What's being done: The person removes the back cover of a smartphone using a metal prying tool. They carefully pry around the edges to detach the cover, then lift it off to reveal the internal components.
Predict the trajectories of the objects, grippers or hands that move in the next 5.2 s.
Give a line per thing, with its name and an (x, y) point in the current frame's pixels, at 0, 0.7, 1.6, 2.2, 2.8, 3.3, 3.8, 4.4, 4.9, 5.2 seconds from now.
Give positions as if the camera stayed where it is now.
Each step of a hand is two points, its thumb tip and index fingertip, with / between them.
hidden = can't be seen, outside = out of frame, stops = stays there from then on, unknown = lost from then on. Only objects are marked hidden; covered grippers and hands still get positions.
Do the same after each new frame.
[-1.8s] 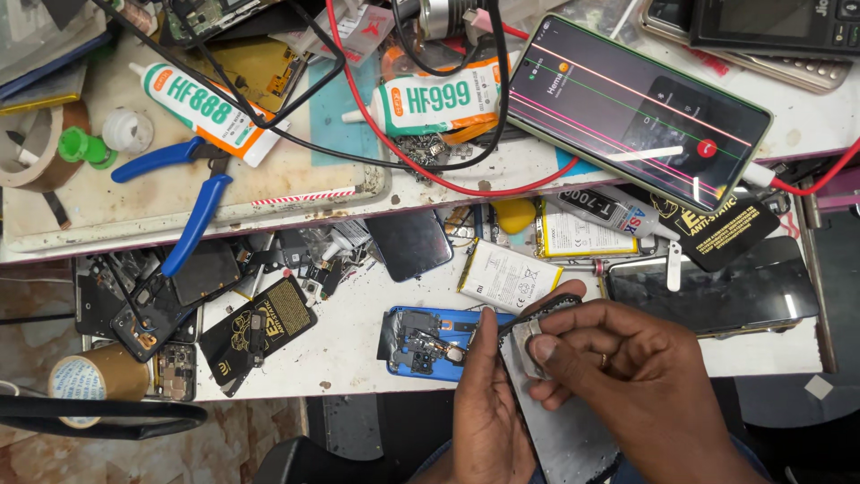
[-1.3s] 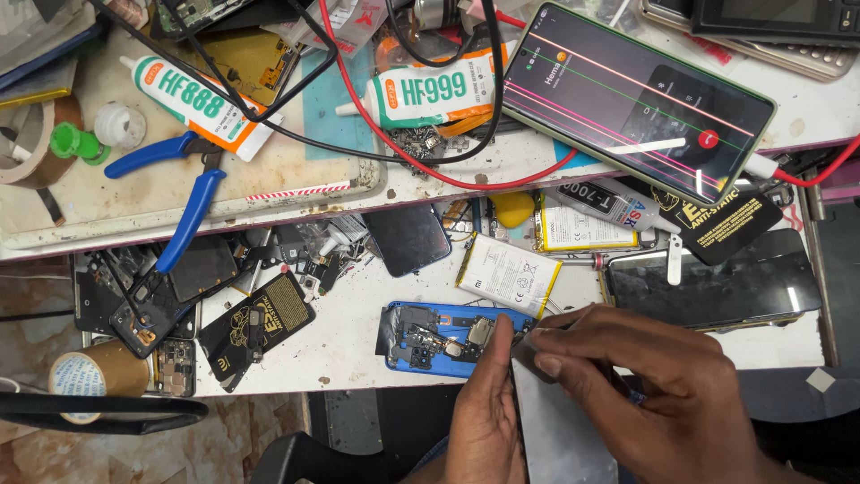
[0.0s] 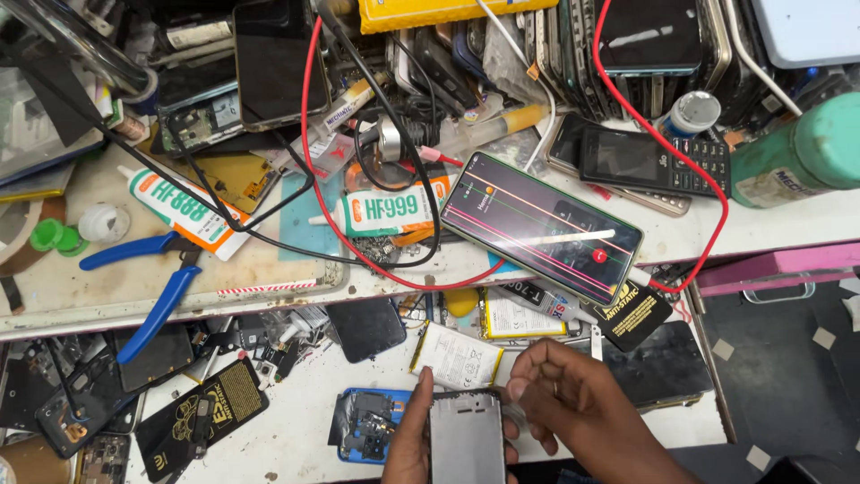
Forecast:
silver phone frame with black rim: (466, 446) (457, 440) (431, 435) (451, 432) (434, 441) (485, 480) outside outside outside outside
small flat metal prying blade: hidden (509, 384) (543, 360) (522, 379) (499, 375) (456, 408) (458, 410) (461, 412) (461, 421) (463, 434)
left hand: (421, 373)/(493, 388) (403, 363)/(486, 380) (331, 349)/(439, 324) (403, 352)/(477, 371) (374, 350)/(453, 364) (418, 370)/(489, 384) (427, 378)/(489, 410) (428, 382)/(495, 390) (432, 392)/(494, 417) (435, 387)/(505, 424)
right hand: (512, 388)/(515, 391) (519, 383)/(506, 365) (552, 352)/(513, 318) (521, 406)/(498, 381) (509, 381)/(501, 380) (476, 426)/(468, 403) (473, 429)/(464, 411) (477, 433)/(464, 403) (483, 439)/(464, 417) (485, 446)/(458, 426)

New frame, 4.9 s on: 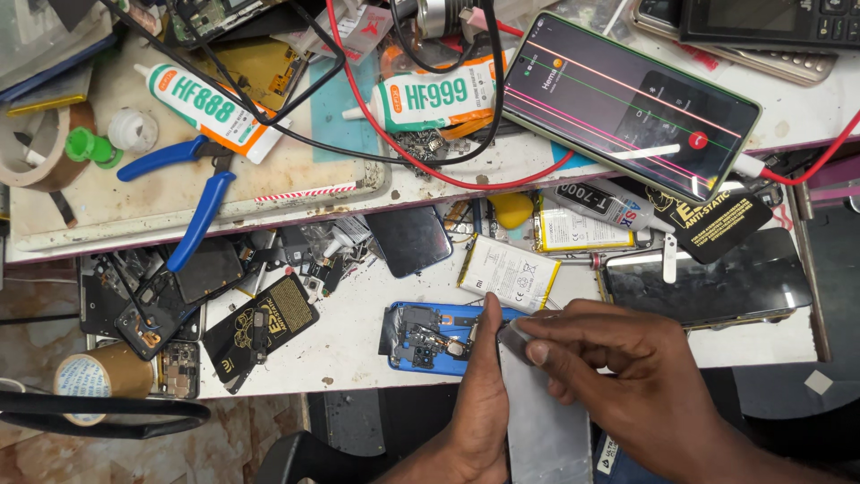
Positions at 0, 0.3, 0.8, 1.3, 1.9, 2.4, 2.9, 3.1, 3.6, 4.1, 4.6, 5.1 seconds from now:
silver phone frame with black rim: (546, 423) (546, 424) (543, 415) (539, 406) (531, 409) (517, 396) (493, 362) (503, 352) (530, 334) (585, 309) (582, 338) (553, 425)
small flat metal prying blade: (517, 340) (520, 353) (510, 378) hidden hidden (581, 342) hidden hidden hidden hidden hidden hidden
left hand: (485, 309)/(553, 337) (489, 304)/(566, 345) (478, 292)/(589, 321) (478, 278)/(582, 318) (454, 282)/(577, 315) (420, 267)/(553, 291) (413, 262)/(509, 283) (425, 275)/(473, 281) (471, 286)/(481, 288) (537, 352)/(534, 347) (493, 316)/(492, 365) (558, 400)/(603, 371)
right hand: (543, 360)/(521, 336) (544, 366)/(515, 345) (552, 397)/(514, 372) (555, 396)/(509, 367) (552, 420)/(519, 392) (608, 366)/(584, 310) (533, 407)/(512, 409) (538, 382)/(515, 372) (552, 374)/(530, 366) (623, 337)/(606, 311) (638, 365)/(662, 358) (594, 343)/(617, 306)

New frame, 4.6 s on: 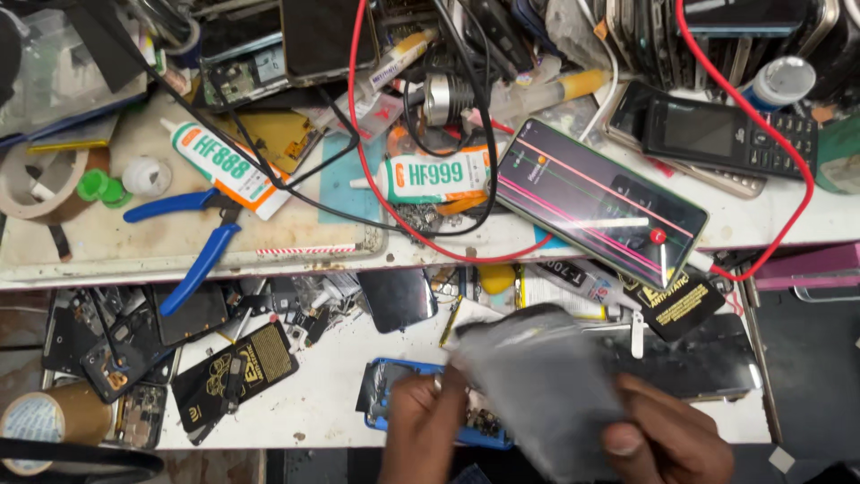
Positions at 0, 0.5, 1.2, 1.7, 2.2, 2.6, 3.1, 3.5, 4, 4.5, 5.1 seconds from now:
silver phone frame with black rim: (551, 397) (526, 480) (503, 436) (523, 447) (496, 415) (481, 414) (533, 441) (542, 445) (540, 461) (536, 478) (529, 478)
left hand: (468, 372)/(465, 422) (532, 453)/(571, 427) (432, 421)/(462, 408) (436, 452)/(449, 459) (441, 408)/(504, 367) (425, 352)/(504, 342) (468, 367)/(536, 340) (468, 379)/(542, 342) (469, 376)/(542, 340) (484, 392)/(525, 364) (481, 383)/(515, 369)
right hand: (601, 423)/(622, 418) (562, 400)/(583, 367) (576, 401)/(570, 343) (580, 418)/(562, 365) (552, 395)/(547, 360) (558, 375)/(547, 358) (519, 411)/(517, 395) (527, 404)/(521, 394) (519, 407)/(510, 389) (525, 425)/(512, 401) (528, 420)/(518, 397)

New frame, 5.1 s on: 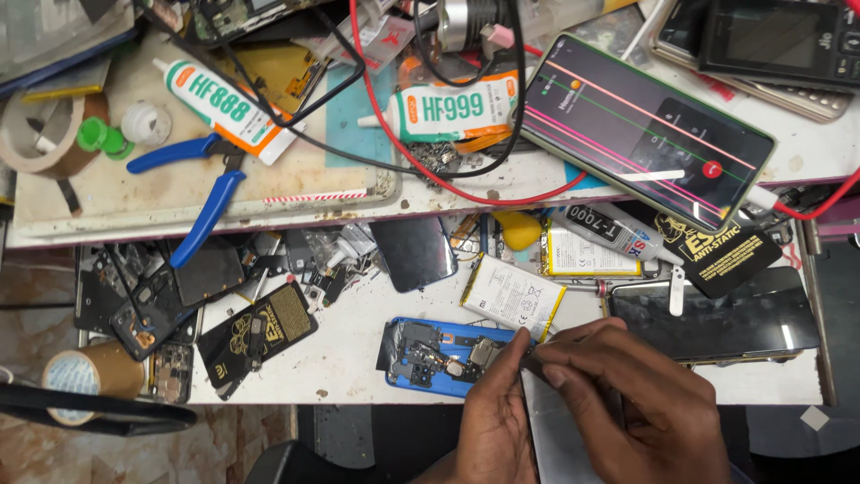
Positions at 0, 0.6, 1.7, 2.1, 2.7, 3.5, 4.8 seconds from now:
silver phone frame with black rim: (559, 433) (553, 441) (570, 433) (566, 427) (509, 415) (497, 424) (485, 402)
small flat metal prying blade: (536, 366) hidden (550, 361) (536, 400) hidden hidden (607, 308)
left hand: (510, 337)/(547, 323) (517, 329)/(580, 339) (522, 340)/(563, 327) (516, 332)/(592, 333) (421, 284)/(554, 327) (394, 298)/(534, 341) (383, 286)/(505, 297)
right hand: (560, 376)/(550, 351) (559, 391)/(540, 373) (574, 361)/(568, 334) (559, 397)/(543, 372) (667, 342)/(658, 318) (615, 322)/(610, 293) (608, 320)/(619, 277)

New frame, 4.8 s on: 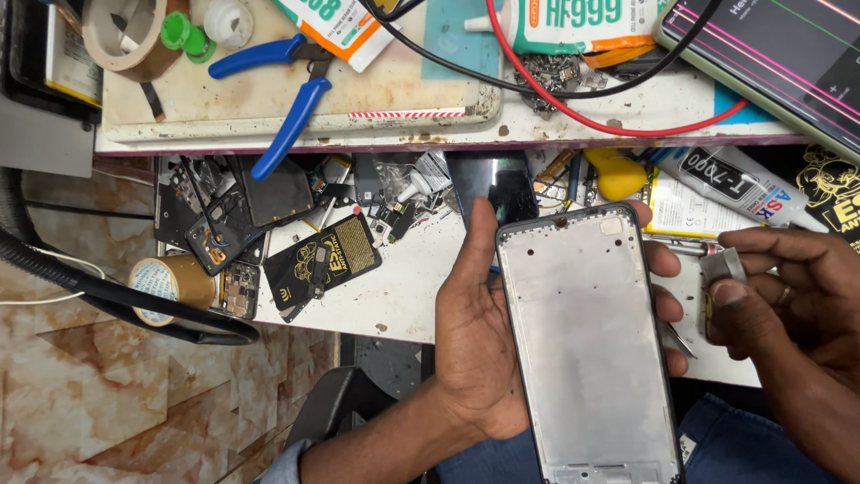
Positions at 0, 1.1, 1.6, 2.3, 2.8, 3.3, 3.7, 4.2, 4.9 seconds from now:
silver phone frame with black rim: (589, 352) (600, 358) (602, 355) (602, 354) (602, 355) (596, 358) (597, 353) (592, 357) (562, 333)
small flat metal prying blade: (723, 273) (578, 413) (577, 416) (838, 232) (823, 250) (815, 268) (810, 267) (803, 271) (696, 314)
left hand: (474, 214)/(634, 235) (507, 225)/(641, 252) (506, 219)/(634, 255) (493, 225)/(649, 279) (492, 221)/(644, 273) (490, 224)/(636, 270) (491, 216)/(649, 276) (488, 212)/(650, 276) (477, 206)/(594, 240)
right hand: (724, 287)/(745, 239) (617, 442)/(591, 406) (620, 455)/(587, 415) (784, 301)/(762, 275) (786, 244)/(758, 230) (810, 242)/(783, 237) (824, 233)/(799, 234) (828, 237)/(794, 234) (694, 341)/(698, 282)

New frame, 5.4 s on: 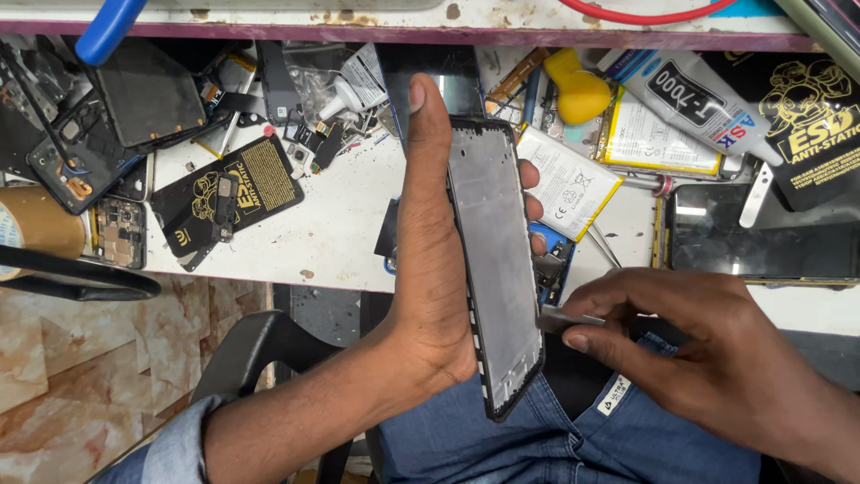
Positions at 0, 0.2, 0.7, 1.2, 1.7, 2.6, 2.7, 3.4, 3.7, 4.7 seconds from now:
silver phone frame with black rim: (494, 266) (491, 264) (488, 262) (490, 247) (495, 245) (509, 198) (521, 203) (604, 238) (622, 298) (657, 320)
small flat metal prying blade: (567, 319) (558, 326) (555, 358) (575, 329) (569, 336) (702, 241) (682, 239) (711, 220) (724, 211) (686, 248)
left hand: (406, 100)/(514, 162) (407, 97)/(507, 160) (392, 97)/(509, 145) (365, 84)/(512, 138) (374, 90)/(524, 141) (487, 89)/(606, 116) (572, 66)/(694, 101) (536, 120)/(672, 165) (537, 125)/(678, 201) (617, 209)/(687, 221)
right hand: (582, 352)/(569, 313) (581, 360)/(564, 326) (583, 372)/(575, 360) (602, 345)/(577, 318) (600, 355)/(571, 329) (659, 256)/(639, 234) (656, 266)/(633, 222) (753, 229)/(713, 224) (761, 212)/(703, 197) (717, 268)/(704, 241)

